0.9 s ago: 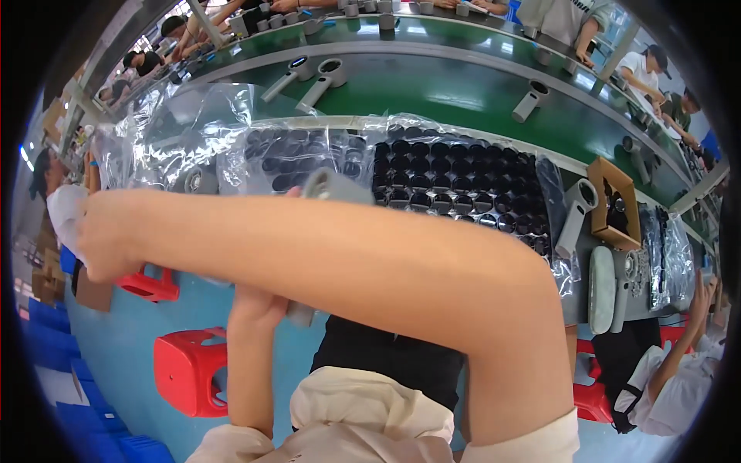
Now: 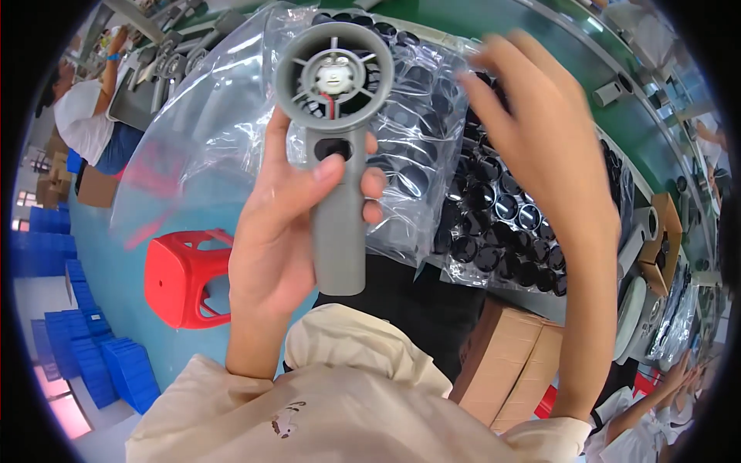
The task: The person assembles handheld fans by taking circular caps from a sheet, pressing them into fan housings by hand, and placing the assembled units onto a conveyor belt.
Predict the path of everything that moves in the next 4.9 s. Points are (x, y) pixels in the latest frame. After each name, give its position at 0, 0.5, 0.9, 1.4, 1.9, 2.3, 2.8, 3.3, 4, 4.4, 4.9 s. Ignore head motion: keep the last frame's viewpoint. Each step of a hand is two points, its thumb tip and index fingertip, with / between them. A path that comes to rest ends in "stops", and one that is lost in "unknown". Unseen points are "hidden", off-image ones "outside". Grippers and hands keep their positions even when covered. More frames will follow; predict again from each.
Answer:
grey handheld fan housing: (336, 145) (417, 212) (393, 209) (390, 216) (381, 187) (395, 209) (451, 190) (499, 216) (534, 243) (552, 252) (537, 238)
left hand: (316, 156)/(318, 94) (434, 242)/(379, 111) (412, 229)/(375, 123) (408, 240)/(370, 128) (389, 185)/(388, 110) (405, 200)/(402, 136) (469, 177)/(454, 127) (517, 200)/(500, 155) (545, 242)/(525, 151) (562, 253)/(547, 169) (552, 247)/(529, 160)
right hand: (468, 87)/(475, 73) (471, 279)/(469, 249) (463, 276)/(460, 243) (463, 297)/(463, 285) (649, 352)/(646, 350) (624, 331)/(632, 328) (642, 324)/(645, 321) (637, 320)/(641, 316) (636, 328)/(638, 329) (639, 329)/(640, 330) (650, 324)/(649, 326)

